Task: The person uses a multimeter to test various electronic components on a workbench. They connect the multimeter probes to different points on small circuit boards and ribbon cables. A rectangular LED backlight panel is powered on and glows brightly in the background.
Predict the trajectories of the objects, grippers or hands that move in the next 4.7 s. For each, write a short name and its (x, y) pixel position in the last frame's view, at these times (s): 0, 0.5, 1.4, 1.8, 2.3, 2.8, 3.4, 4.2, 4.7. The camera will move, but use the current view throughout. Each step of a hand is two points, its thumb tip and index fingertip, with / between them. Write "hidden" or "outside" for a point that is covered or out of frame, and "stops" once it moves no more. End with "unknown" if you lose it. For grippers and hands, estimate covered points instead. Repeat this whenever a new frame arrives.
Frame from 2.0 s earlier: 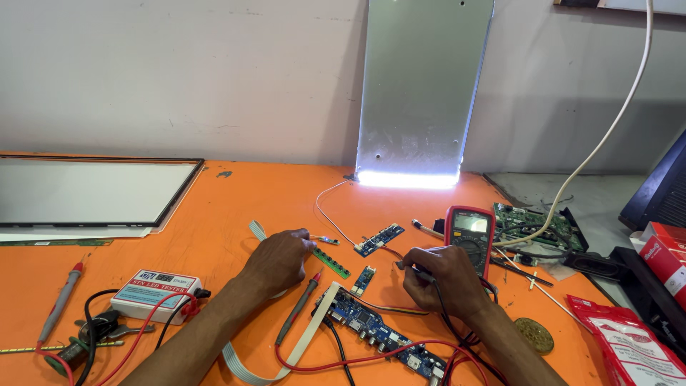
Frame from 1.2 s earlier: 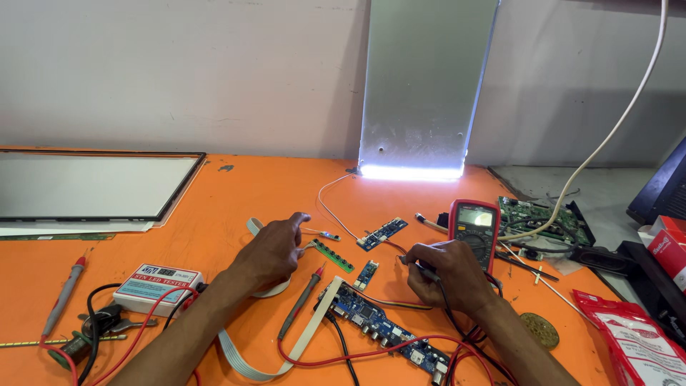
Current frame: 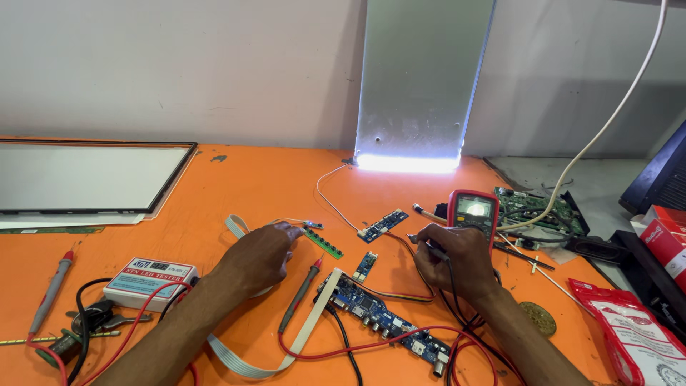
black-tipped multimeter probe: (434, 251) (428, 258) (418, 263) (407, 264) stops
left hand: (285, 257)/(297, 233) (284, 256)/(296, 235) (284, 256)/(295, 235) (285, 257)/(296, 237) (287, 260)/(295, 240) (287, 260)/(295, 241) (288, 258)/(293, 247) (285, 257)/(286, 255) (284, 258)/(286, 255)
right hand: (421, 244)/(423, 242) (418, 255)/(414, 250) (410, 264)/(401, 252) (414, 264)/(400, 250) (416, 263)/(405, 254) (412, 263)/(404, 257) (410, 258)/(406, 252) stops

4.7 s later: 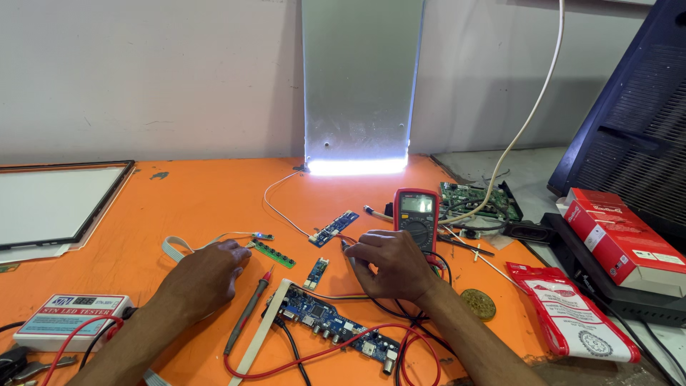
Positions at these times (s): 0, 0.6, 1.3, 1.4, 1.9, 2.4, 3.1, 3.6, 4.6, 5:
red-tipped multimeter probe: (248, 311) (248, 311) (248, 311) (248, 311) (248, 311) (248, 311) (266, 303) (241, 227) (230, 250) (230, 247)
black-tipped multimeter probe: (354, 264) (354, 264) (354, 264) (354, 264) (354, 264) (354, 264) (368, 248) (391, 234) (387, 246) (384, 250)
left hand: (236, 271)/(238, 268) (237, 272)/(240, 265) (237, 270)/(239, 267) (237, 271)/(238, 266) (239, 271)/(248, 250) (258, 276)/(269, 261) (253, 291)/(261, 287) (245, 243)/(243, 235) (251, 249)/(252, 256) (251, 250)/(249, 254)
right hand: (356, 259)/(354, 257) (357, 259)/(353, 257) (357, 258)/(354, 257) (357, 258)/(354, 257) (358, 255)/(355, 253) (368, 253)/(351, 247) (369, 253)/(360, 244) (385, 228)/(379, 230) (379, 246)/(379, 250) (377, 249)/(377, 253)

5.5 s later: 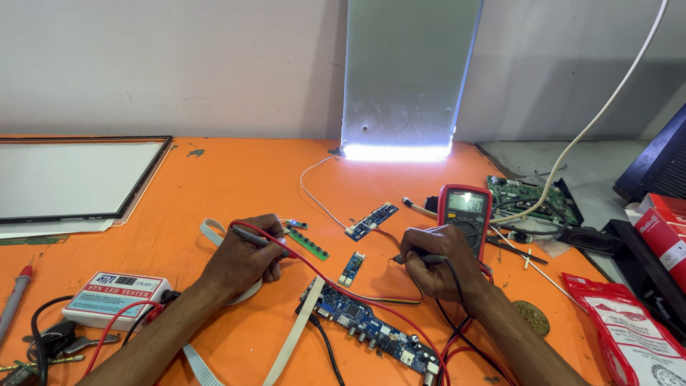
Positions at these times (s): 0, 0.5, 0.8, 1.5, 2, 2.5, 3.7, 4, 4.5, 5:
red-tipped multimeter probe: (259, 241) (259, 239) (269, 247) (273, 306) (274, 303) (274, 320) stops
black-tipped multimeter probe: (423, 258) (422, 253) (414, 241) (402, 265) (413, 266) (397, 280) stops
left hand: (284, 242)/(278, 250) (288, 239)/(281, 247) (297, 245)/(295, 237) (285, 319)/(254, 291) (271, 294)/(265, 285) (267, 288)/(272, 286) (271, 274)/(276, 269) (273, 273)/(278, 269) (273, 273)/(278, 270) (267, 271)/(266, 268)
right hand: (413, 255)/(413, 258) (411, 246)/(409, 250) (398, 240)/(395, 236) (403, 309)/(400, 274) (410, 284)/(403, 267) (402, 267)/(388, 251) (409, 266)/(395, 260) (403, 273)/(393, 268) stops

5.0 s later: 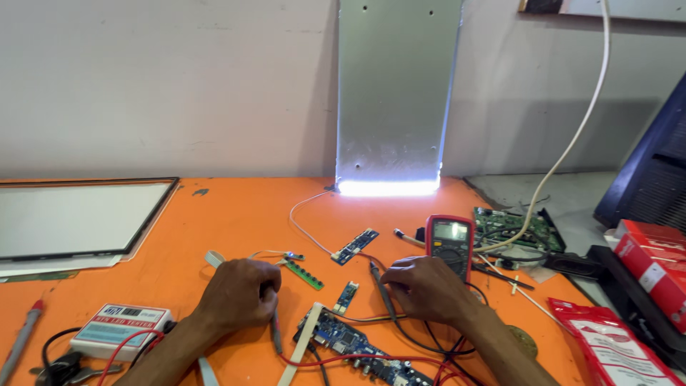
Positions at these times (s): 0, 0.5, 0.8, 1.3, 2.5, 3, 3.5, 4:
short blue circuit board with white connectors: (346, 297) (346, 297) (352, 300) (338, 266) (334, 276) (330, 279) stops
left hand: (270, 291)/(269, 288) (281, 273)/(285, 262) (299, 288)/(305, 272) (333, 292)/(325, 250) (325, 276)/(326, 269) (328, 284)/(327, 269) stops
right hand: (391, 291)/(384, 284) (386, 287)/(368, 269) (368, 305)/(354, 287) (362, 275)/(356, 262) (351, 287)/(344, 258) (349, 288)/(343, 257) (348, 290)/(343, 261) (345, 291)/(340, 262)

